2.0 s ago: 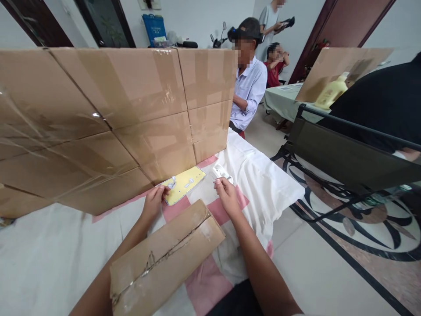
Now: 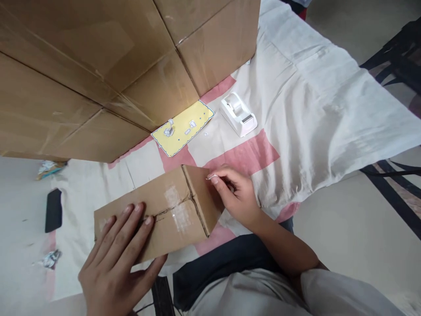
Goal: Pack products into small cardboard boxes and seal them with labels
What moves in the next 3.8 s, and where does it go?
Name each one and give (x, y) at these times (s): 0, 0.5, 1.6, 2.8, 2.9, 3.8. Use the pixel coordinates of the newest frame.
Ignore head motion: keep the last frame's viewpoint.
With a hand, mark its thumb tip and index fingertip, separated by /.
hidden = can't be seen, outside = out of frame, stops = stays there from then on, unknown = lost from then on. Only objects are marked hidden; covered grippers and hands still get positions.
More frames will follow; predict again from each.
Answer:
small white label sticker: (211, 177) (208, 181) (208, 183) (207, 184) stops
right hand: (213, 177)/(209, 181) (212, 180)/(207, 186) (209, 184)/(211, 189) (210, 185)/(208, 190) (211, 188)/(208, 192) (222, 197)/(204, 199)

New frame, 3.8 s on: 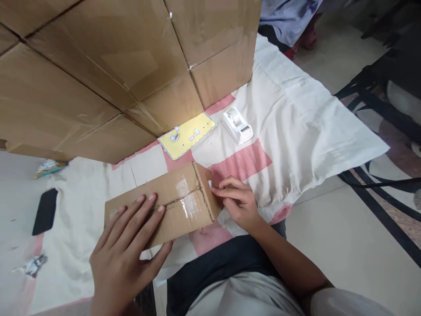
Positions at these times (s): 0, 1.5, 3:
taped brown cardboard box: (164, 206) (160, 207) (346, 90)
left hand: (165, 229)/(163, 205) (165, 231)/(165, 206) (161, 208)/(160, 193)
right hand: (224, 194)/(209, 193) (221, 190)/(206, 183) (369, 144)/outside

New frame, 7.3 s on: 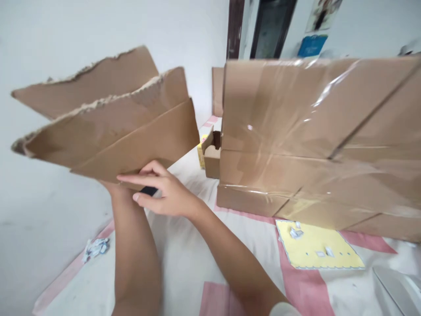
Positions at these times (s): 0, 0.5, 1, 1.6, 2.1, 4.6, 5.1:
cardboard box with ragged flaps: (122, 123) outside outside outside stops
crumpled white paper wad: (96, 249) (96, 249) (96, 249) (117, 228) (164, 166) hidden hidden
right hand: (135, 195)/(119, 180) outside outside outside outside unknown

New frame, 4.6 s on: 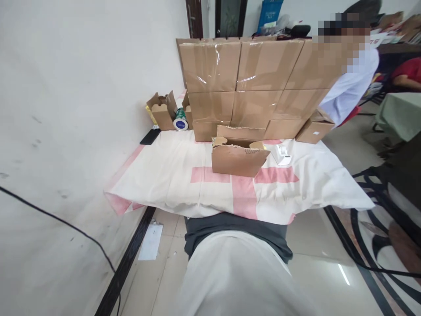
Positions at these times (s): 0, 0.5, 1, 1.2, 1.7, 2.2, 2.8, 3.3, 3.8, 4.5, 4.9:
cardboard box with ragged flaps: (239, 154) (239, 154) (245, 154) (246, 161) (245, 175) (242, 168) (239, 165) stops
blue and yellow snack packet: (221, 148) (221, 148) (221, 148) (221, 148) (229, 149) (234, 155) (243, 164) (246, 161) hidden hidden hidden

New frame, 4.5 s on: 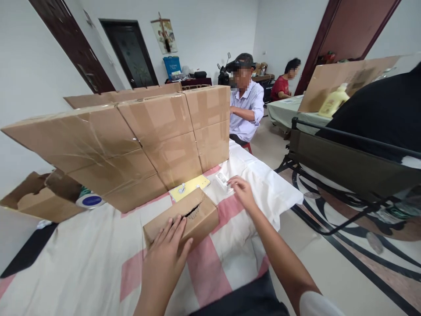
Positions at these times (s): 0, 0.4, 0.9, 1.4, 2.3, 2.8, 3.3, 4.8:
cardboard box with ragged flaps: (183, 224) (181, 225) (181, 224) (182, 225) (182, 226) (182, 225) (182, 226) (179, 232)
left hand: (188, 236)/(186, 218) (187, 238)/(185, 219) (186, 240)/(185, 220) (187, 241)/(184, 221) (185, 239)/(183, 220) (185, 239)/(183, 221) (185, 240)/(183, 221) (220, 251)/(231, 242)
right hand: (228, 183)/(224, 185) (230, 174)/(229, 182) (223, 178)/(225, 183) (222, 178)/(224, 182) (219, 174)/(221, 175) (222, 178)/(223, 181) unknown

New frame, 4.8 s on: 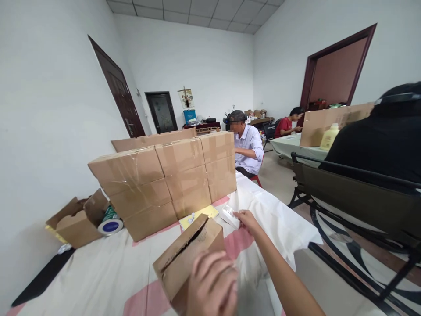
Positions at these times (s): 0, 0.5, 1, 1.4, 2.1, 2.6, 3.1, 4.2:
left hand: (229, 279)/(239, 269) (239, 228)/(236, 210) (238, 224)/(234, 210) stops

